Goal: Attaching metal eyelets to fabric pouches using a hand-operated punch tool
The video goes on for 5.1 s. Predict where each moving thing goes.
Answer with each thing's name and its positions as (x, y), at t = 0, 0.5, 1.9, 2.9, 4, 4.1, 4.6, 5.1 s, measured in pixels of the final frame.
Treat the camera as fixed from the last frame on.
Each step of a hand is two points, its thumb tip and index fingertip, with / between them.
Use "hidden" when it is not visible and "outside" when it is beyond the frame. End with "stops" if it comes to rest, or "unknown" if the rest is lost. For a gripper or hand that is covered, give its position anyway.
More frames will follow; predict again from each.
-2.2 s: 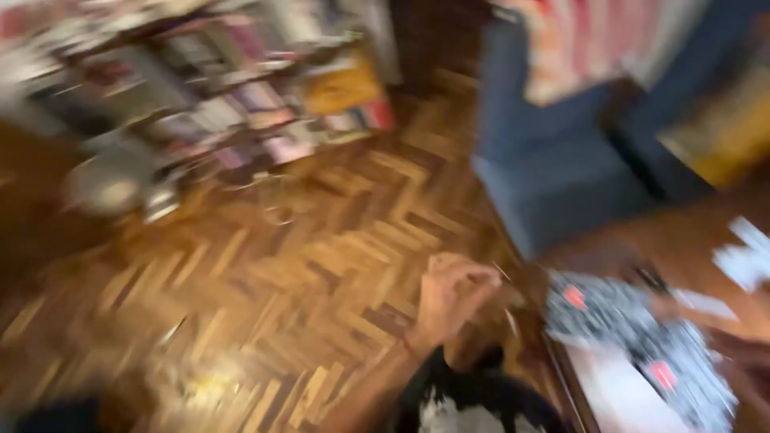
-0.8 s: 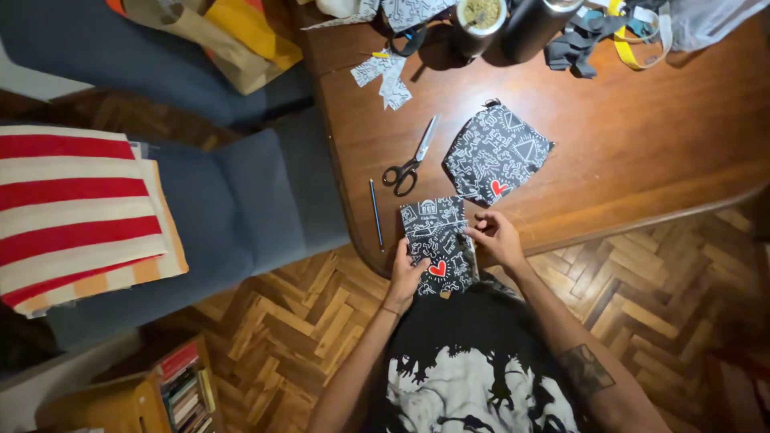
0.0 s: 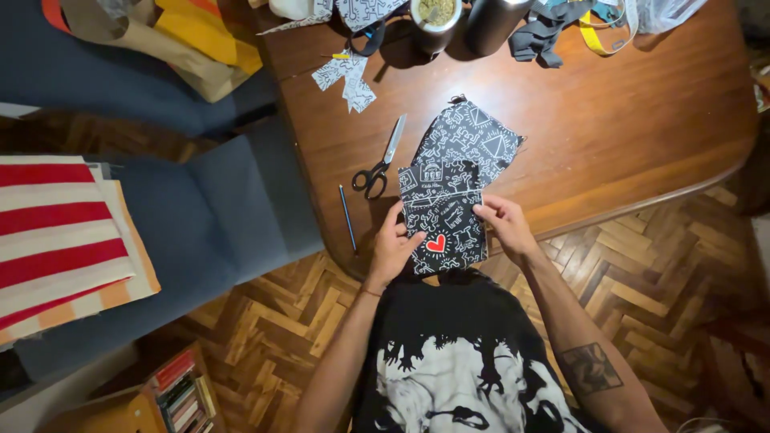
rectangular black patterned fabric pouch: (443, 219) (451, 215) (565, 162) (562, 164) stops
left hand: (426, 234)/(408, 199) (451, 222)/(441, 206) (579, 190)/(578, 159) (558, 219)/(541, 161) (345, 328)/(318, 326) (322, 352)/(299, 351) (199, 362)/(201, 349) (235, 264)/(245, 259)
right hand: (475, 208)/(472, 200) (471, 221)/(483, 181) (582, 156)/(583, 131) (583, 210)/(579, 139) (592, 163)/(652, 127) (550, 189)/(609, 150) (375, 315)/(358, 292) (332, 216)/(315, 166)

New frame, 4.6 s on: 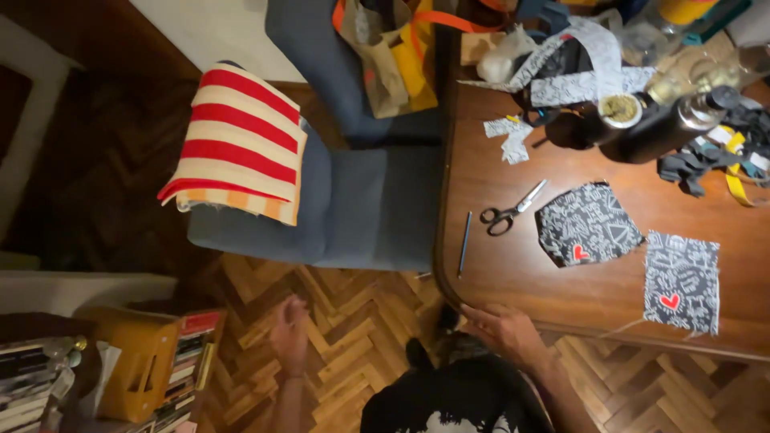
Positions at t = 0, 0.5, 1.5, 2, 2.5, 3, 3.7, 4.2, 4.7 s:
red-handled eyelet pliers: hidden hidden hidden hidden hidden (440, 17) (520, 95) (589, 316) outside
clear plastic eyelet box: hidden hidden hidden hidden hidden hidden hidden (357, 15) (468, 185)
tan and yellow tote bag with orange handles: (391, 58) (391, 58) (388, 7) (402, 26) (415, 44) (398, 35) (396, 31) (414, 66) (414, 66)
left hand: (290, 300)/(289, 293) (373, 228)/(376, 231) (375, 47)/(376, 71) (380, 55)/(381, 77) (368, 42)/(368, 39) (416, 64)/(416, 71) (408, 65)/(394, 80) (346, 26)/(339, 14) (443, 199)/(435, 186)
right hand: (468, 330)/(462, 301) (465, 228)/(474, 182) (389, 60)/(390, 51) (412, 76)/(415, 77) (438, 83)/(437, 81) (443, 30)/(448, 38) (530, 115)/(515, 100) (609, 329)/(577, 303) outside

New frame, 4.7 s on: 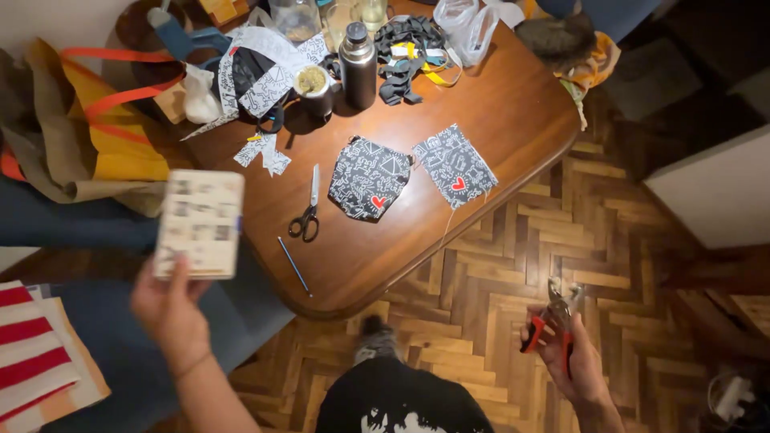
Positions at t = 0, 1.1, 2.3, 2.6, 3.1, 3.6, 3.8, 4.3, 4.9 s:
red-handled eyelet pliers: (555, 322) (548, 117) (554, 70) stops
clear plastic eyelet box: (200, 224) (478, 153) (502, 144) (499, 135) (499, 145) (509, 136) (513, 146) (485, 143) (485, 130)
left hand: (181, 254)/(170, 248) (481, 165)/(461, 165) (521, 151)/(490, 146) (479, 148)/(469, 140) (517, 152)/(484, 149) (546, 130)/(508, 133) (513, 137)/(510, 144) (485, 139)/(460, 124) (514, 151)/(484, 117)
right hand: (577, 307)/(530, 305) (532, 143)/(530, 119) (514, 134)/(511, 127) (523, 126)/(515, 122) (517, 131)/(511, 132) (518, 131)/(513, 123) (516, 122)/(502, 113) (488, 135)/(490, 133) (499, 116)/(508, 117)

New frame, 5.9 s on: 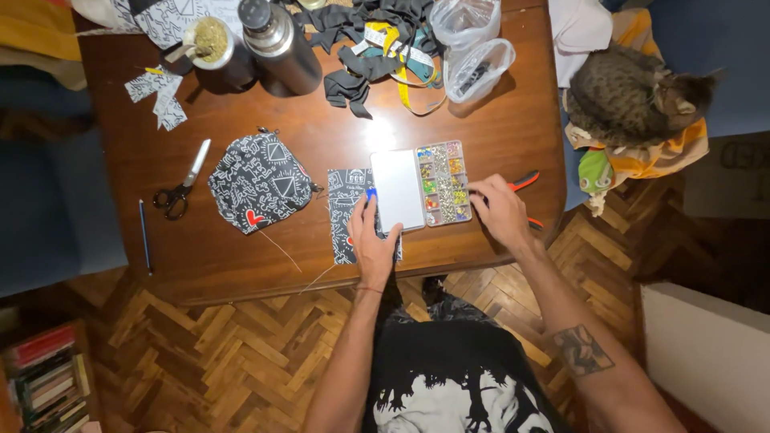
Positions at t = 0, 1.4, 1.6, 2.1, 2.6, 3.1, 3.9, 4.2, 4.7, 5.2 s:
clear plastic eyelet box: (423, 186) (441, 165) stops
left hand: (399, 225)/(368, 194) (423, 213)/(399, 190) (422, 212)/(400, 190) (416, 218)/(401, 200) (413, 221)/(404, 204) (419, 233)/(416, 225) (387, 230)/(384, 218) (369, 222)/(370, 209) (359, 224)/(361, 214) (333, 224)/(331, 215)
right hand: (470, 198)/(465, 188) (479, 174)/(484, 168) (467, 164)/(469, 159) (443, 149)/(448, 151) (460, 159)/(457, 151) (452, 200)/(457, 203) (399, 216)/(404, 217) (371, 219)/(371, 215) (362, 223)/(361, 219) (357, 212)/(359, 210)

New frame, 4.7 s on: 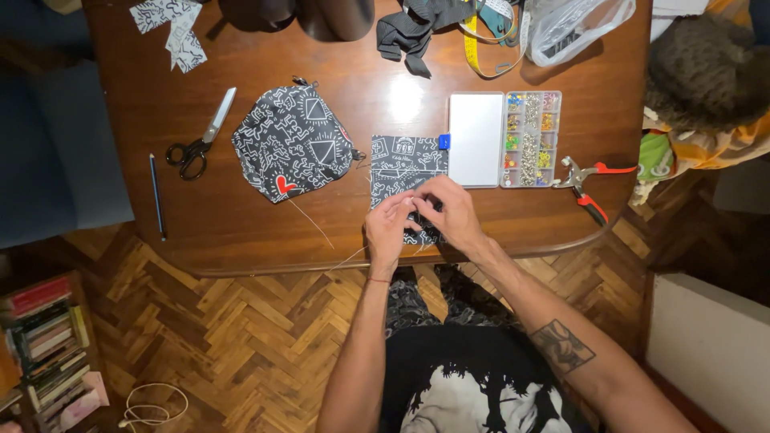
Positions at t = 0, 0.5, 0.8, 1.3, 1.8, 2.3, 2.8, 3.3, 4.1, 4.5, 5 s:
left hand: (409, 201)/(411, 190) (379, 199)/(376, 188) (445, 194)/(442, 186) (515, 179)/(513, 178) (493, 183)/(491, 181) (486, 180)/(484, 175) (380, 199)/(369, 183) (386, 202)/(373, 187) (393, 204)/(388, 192) (385, 205)/(382, 193) (385, 206)/(381, 194)
right hand: (412, 200)/(411, 195) (403, 186)/(405, 184) (486, 186)/(491, 183) (520, 182)/(523, 179) (513, 164)/(512, 160) (503, 167)/(503, 167) (397, 187)/(397, 186) (525, 162)/(526, 156) (507, 161)/(511, 161) (513, 159)/(513, 157) (510, 155)/(518, 154)

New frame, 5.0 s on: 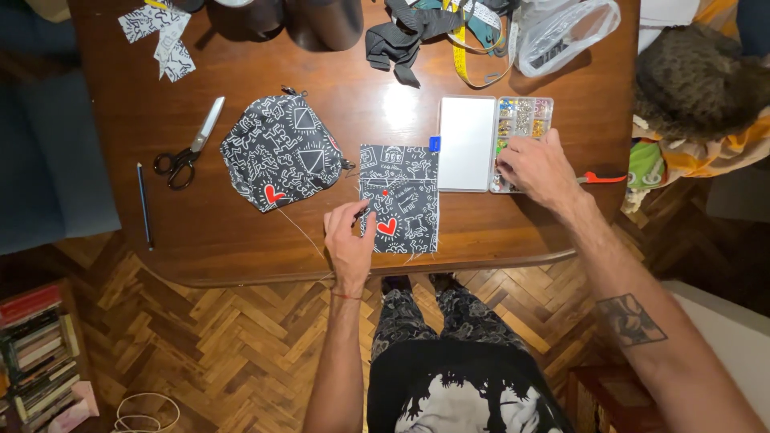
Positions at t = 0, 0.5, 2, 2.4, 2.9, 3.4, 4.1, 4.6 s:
left hand: (372, 215)/(368, 203) (367, 218)/(363, 205) (383, 210)/(382, 196) (420, 199)/(419, 190) (421, 194)/(421, 197) (421, 201)/(424, 196) (414, 203)/(422, 196) (392, 209)/(394, 203)
right hand: (498, 164)/(506, 163) (424, 199)/(421, 191) (417, 201)/(420, 196) (459, 198)/(464, 195) (526, 174)/(530, 166) (503, 168)/(503, 162) (536, 145)/(537, 133) (521, 122)/(519, 108)

